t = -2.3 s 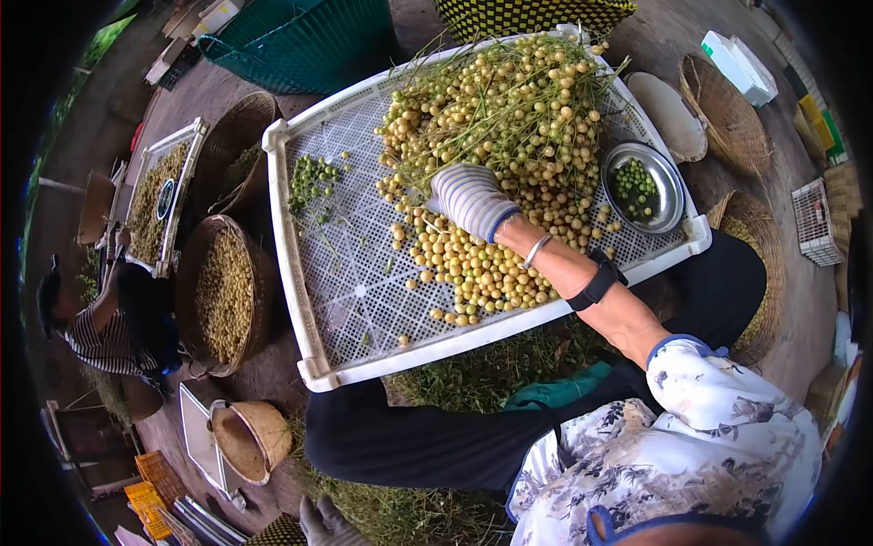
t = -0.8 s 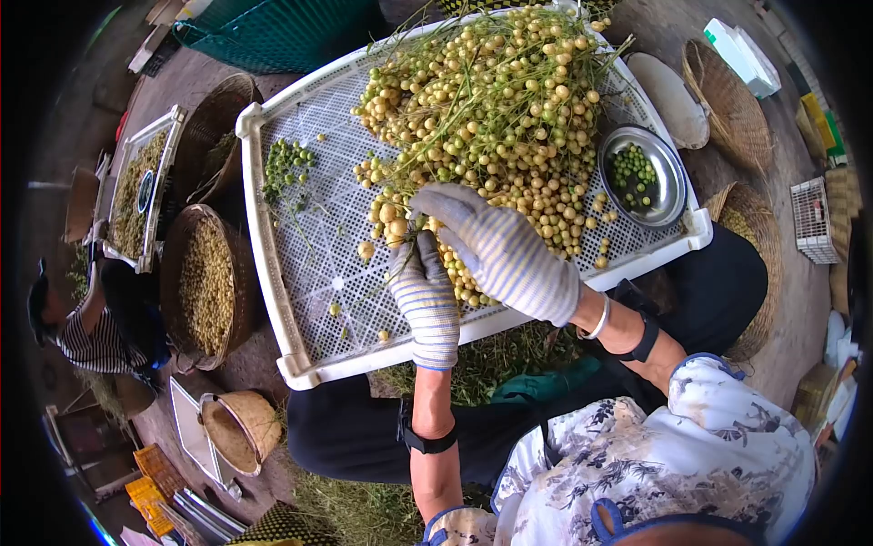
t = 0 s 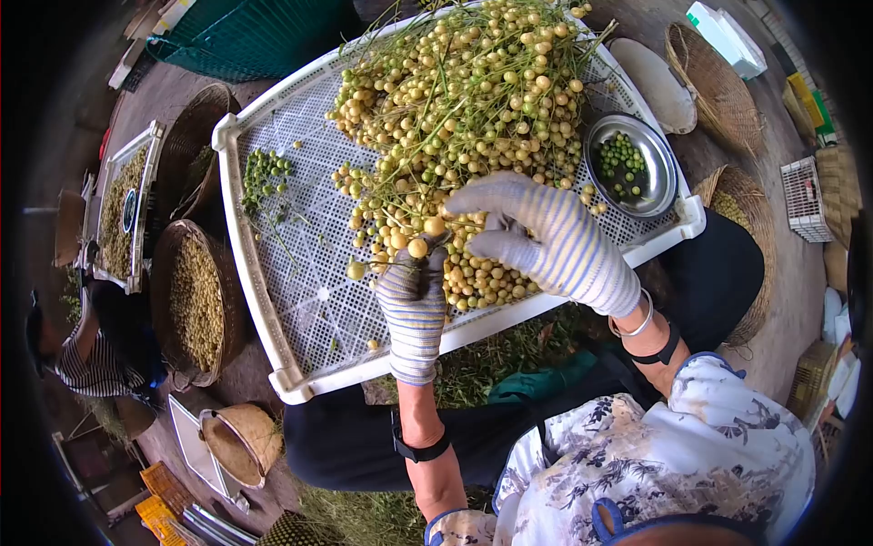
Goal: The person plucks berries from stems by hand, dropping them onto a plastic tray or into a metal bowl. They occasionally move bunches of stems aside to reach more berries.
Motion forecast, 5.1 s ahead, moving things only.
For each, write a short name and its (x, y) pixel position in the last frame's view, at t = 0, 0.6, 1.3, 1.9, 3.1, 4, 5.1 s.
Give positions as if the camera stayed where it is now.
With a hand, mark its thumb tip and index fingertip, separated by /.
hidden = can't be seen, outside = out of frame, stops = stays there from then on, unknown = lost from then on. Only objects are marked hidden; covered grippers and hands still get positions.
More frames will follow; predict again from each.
small sprig of yellow berries: (406, 243) (417, 242) (423, 243) (435, 243) (455, 254) (464, 257) (454, 243)
left hand: (435, 255)/(430, 239) (447, 248)/(444, 236) (441, 252)/(442, 246) (457, 252)/(452, 244) (476, 267)/(472, 255) (481, 271)/(475, 259) (454, 242)/(462, 245)
right hand: (469, 255)/(453, 210) (457, 231)/(440, 222) (473, 214)/(458, 215) (476, 198)/(463, 216) (477, 191)/(452, 208) (499, 225)/(502, 229) (593, 166)/(569, 171)

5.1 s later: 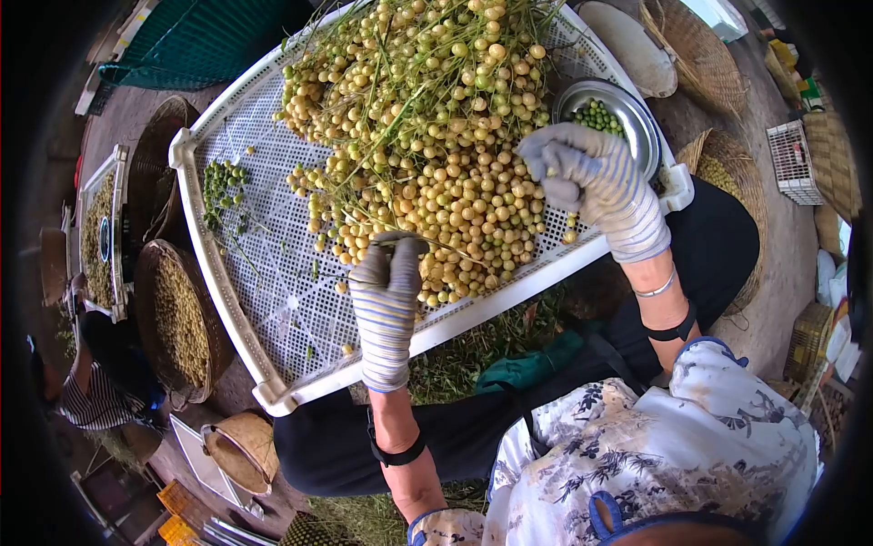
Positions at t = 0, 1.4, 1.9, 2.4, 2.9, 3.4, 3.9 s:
small sprig of yellow berries: (409, 243) (413, 307) (417, 309) (414, 312) (413, 319) hidden hidden
left hand: (409, 242)/(419, 244) (340, 252)/(361, 247) (337, 260)/(352, 255) (344, 263)/(366, 248) (356, 271)/(367, 246) (392, 292)/(407, 275) (359, 264)/(351, 261)
right hand: (558, 144)/(531, 150) (424, 284)/(408, 254) (432, 255)/(420, 241) (439, 277)/(439, 257) (415, 237)/(416, 209) (388, 255)/(391, 232) (413, 265)/(408, 237)

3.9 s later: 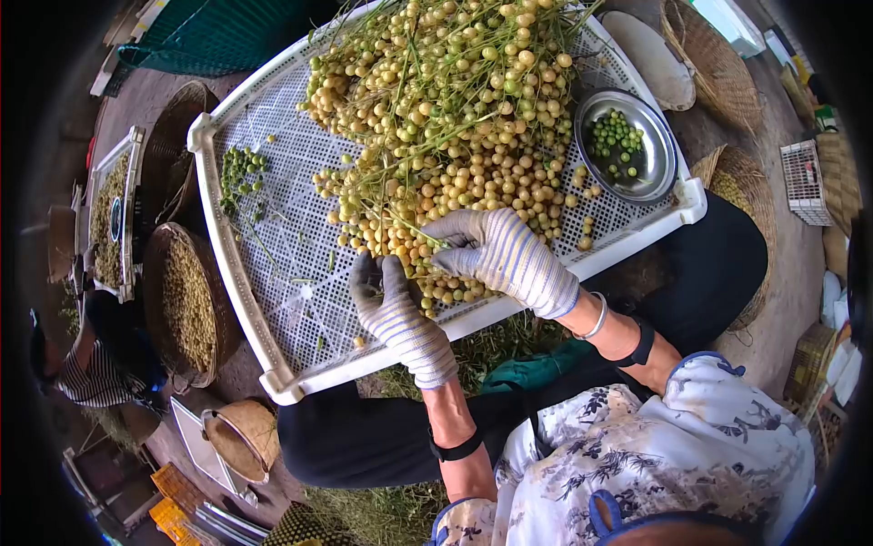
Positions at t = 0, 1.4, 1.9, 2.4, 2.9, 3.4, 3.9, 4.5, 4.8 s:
long branched stem of yellow-green berries: (386, 222) (390, 249) (386, 259) (406, 259) (410, 253) (408, 262) (402, 261) (398, 271) (390, 278)
left hand: (381, 257)/(371, 253) (404, 273)/(421, 264) (417, 273)/(423, 263) (445, 279)/(441, 285) (443, 269)/(448, 268) (445, 277)/(443, 289) (443, 285)/(443, 295) (405, 288)/(424, 289) (397, 286)/(413, 286)
right hand: (435, 261)/(430, 233) (439, 236)/(419, 225) (483, 182)/(454, 203) (455, 286)/(441, 259) (571, 146)/(563, 135) (448, 272)/(446, 257) (432, 270)/(422, 253) (434, 282)/(433, 292) (439, 296)/(435, 289)

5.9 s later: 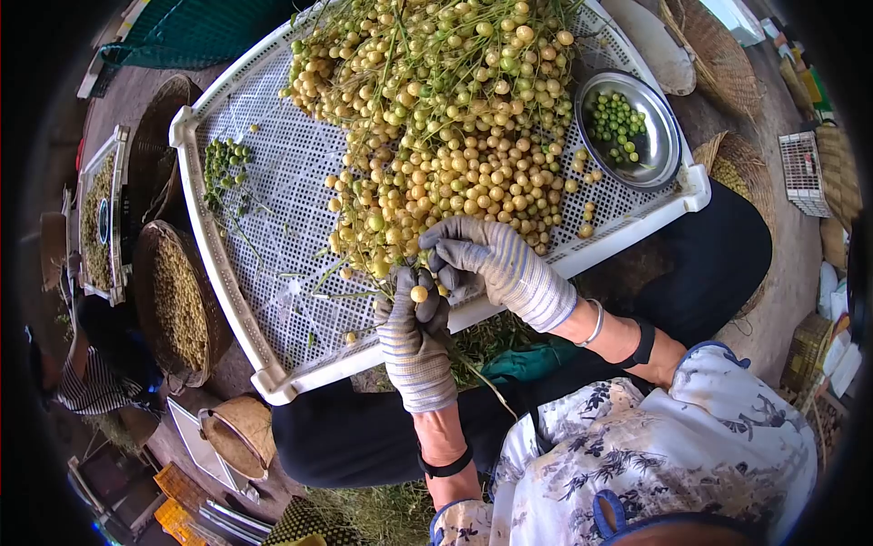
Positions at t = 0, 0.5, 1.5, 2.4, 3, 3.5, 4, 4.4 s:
long branched stem of yellow-green berries: (389, 277) (381, 279) (376, 286) (376, 289) (399, 274) (421, 275) (394, 275) (346, 273)
left hand: (394, 277)/(408, 279) (395, 279)/(401, 278) (379, 289)/(398, 287) (400, 279)/(405, 281) (409, 277)/(421, 260) (449, 291)/(449, 271) (417, 263)/(422, 259) (375, 256)/(373, 256)
right hand: (446, 244)/(430, 249) (424, 277)/(423, 275) (442, 177)/(429, 181) (425, 284)/(403, 255) (531, 191)/(523, 179) (541, 196)/(491, 181) (461, 261)/(464, 245) (435, 196)/(425, 211)

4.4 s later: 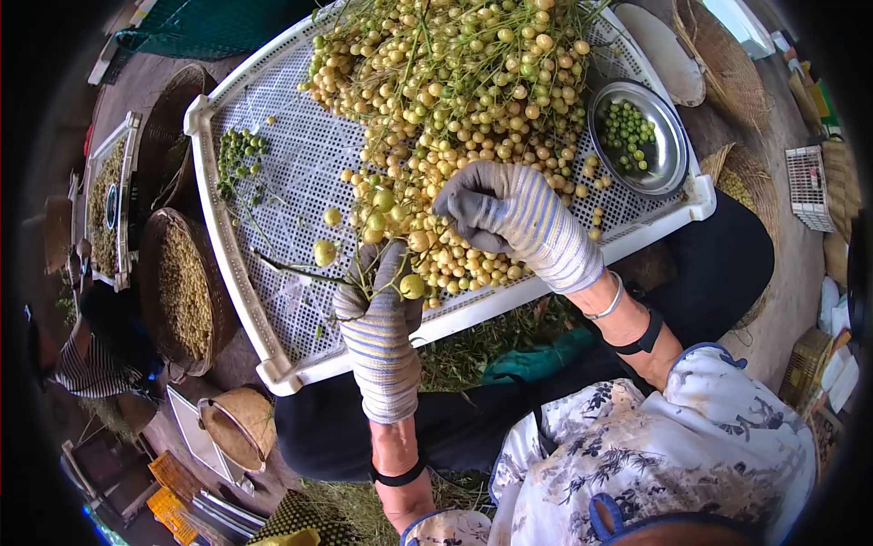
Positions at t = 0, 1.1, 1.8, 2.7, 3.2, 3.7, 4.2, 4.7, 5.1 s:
long branched stem of yellow-green berries: (364, 263) (333, 234) (341, 229) (352, 232) (347, 249) (358, 253) (368, 259) (381, 260) (387, 277)
left hand: (394, 248)/(392, 248) (381, 228)/(380, 211) (379, 222)/(385, 215) (387, 230)/(388, 219) (359, 230)/(394, 235) (393, 235)/(398, 231) (384, 241)/(396, 235) (405, 260)/(406, 237) (409, 254)/(413, 241)
right hand: (456, 193)/(444, 207) (382, 199)/(380, 200) (402, 192)/(396, 184) (430, 181)/(423, 165) (444, 152)/(421, 165) (418, 193)/(409, 203) (437, 164)/(433, 184) (412, 188)/(407, 171) (401, 203)/(401, 216)

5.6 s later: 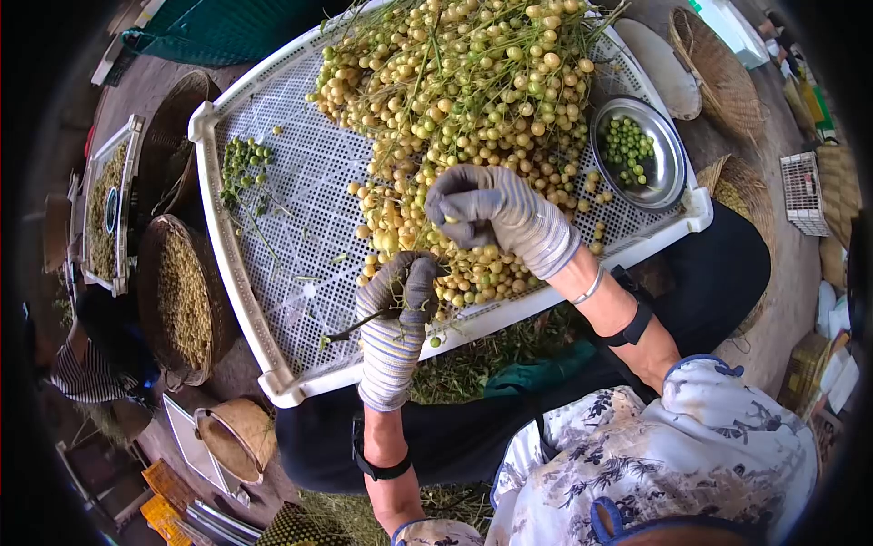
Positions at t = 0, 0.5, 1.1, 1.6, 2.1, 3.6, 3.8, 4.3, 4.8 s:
long branched stem of yellow-green berries: (393, 300) (424, 299) (385, 317) (360, 330) (368, 334) hidden hidden hidden hidden
short sprig of greenish berries: hidden hidden hidden hidden hidden (396, 223) (395, 217) (416, 222) (410, 225)
left hand: (426, 268)/(433, 266) (434, 290)/(428, 262) (417, 282)/(423, 278) (394, 286)/(404, 290) (393, 283)/(405, 284) (411, 269)/(390, 258) (403, 244)/(393, 235) (422, 250)/(429, 251) (416, 252)/(428, 259)
right hand: (444, 211)/(433, 215) (430, 232)/(424, 232) (447, 219)/(441, 219) (475, 247)/(459, 259) (462, 267)/(453, 261) (586, 190)/(591, 176) (573, 205)/(575, 197) (427, 252)/(418, 222) (450, 243)/(431, 235)

